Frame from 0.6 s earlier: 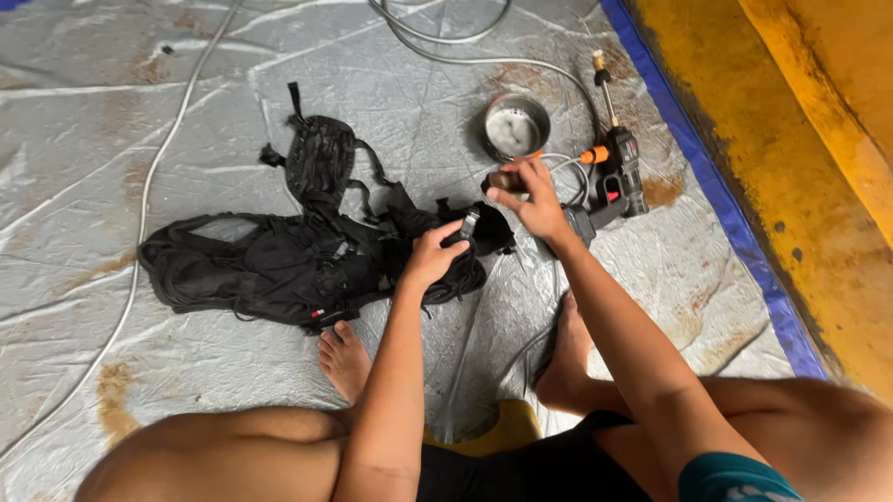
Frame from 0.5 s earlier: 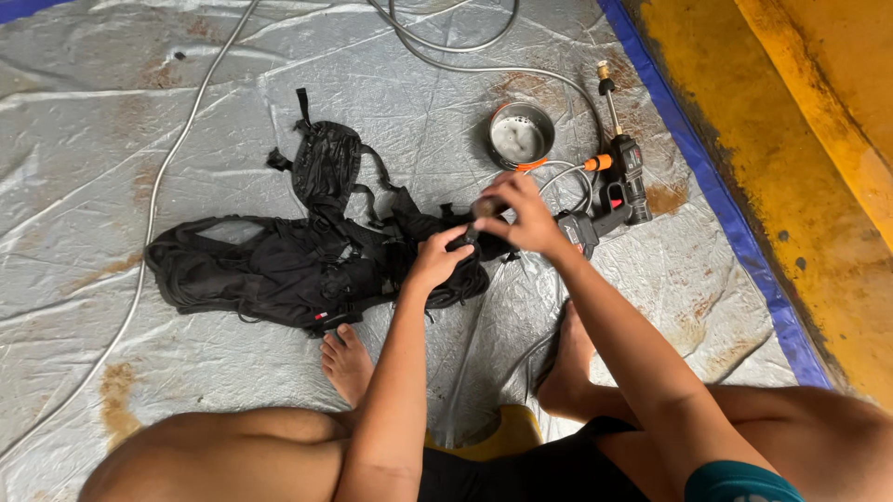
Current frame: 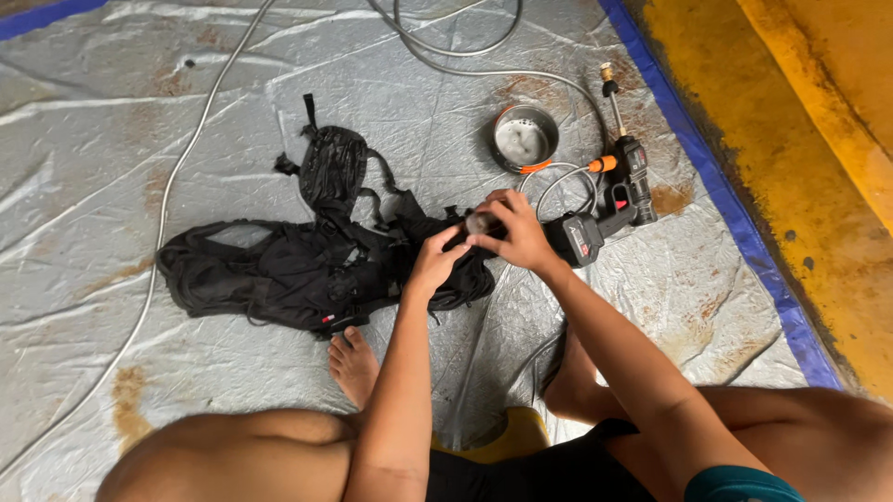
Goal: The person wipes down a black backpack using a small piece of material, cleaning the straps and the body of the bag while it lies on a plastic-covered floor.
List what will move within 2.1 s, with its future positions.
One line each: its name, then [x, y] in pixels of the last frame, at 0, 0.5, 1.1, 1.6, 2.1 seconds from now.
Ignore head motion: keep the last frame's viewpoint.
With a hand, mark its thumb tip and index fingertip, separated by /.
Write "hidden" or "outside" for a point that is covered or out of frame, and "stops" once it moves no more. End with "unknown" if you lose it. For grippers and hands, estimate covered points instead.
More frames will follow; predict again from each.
small brown scrub brush: [483, 223] [502, 202] [506, 205] [501, 227] [487, 208]
left hand: [473, 241]/[473, 221] [476, 231]/[471, 220] [472, 227]/[465, 217] [479, 231]/[469, 220] [456, 222]/[461, 198]
right hand: [468, 241]/[475, 212] [488, 201]/[502, 196] [490, 204]/[503, 197] [487, 186]/[482, 211] [464, 232]/[472, 203]

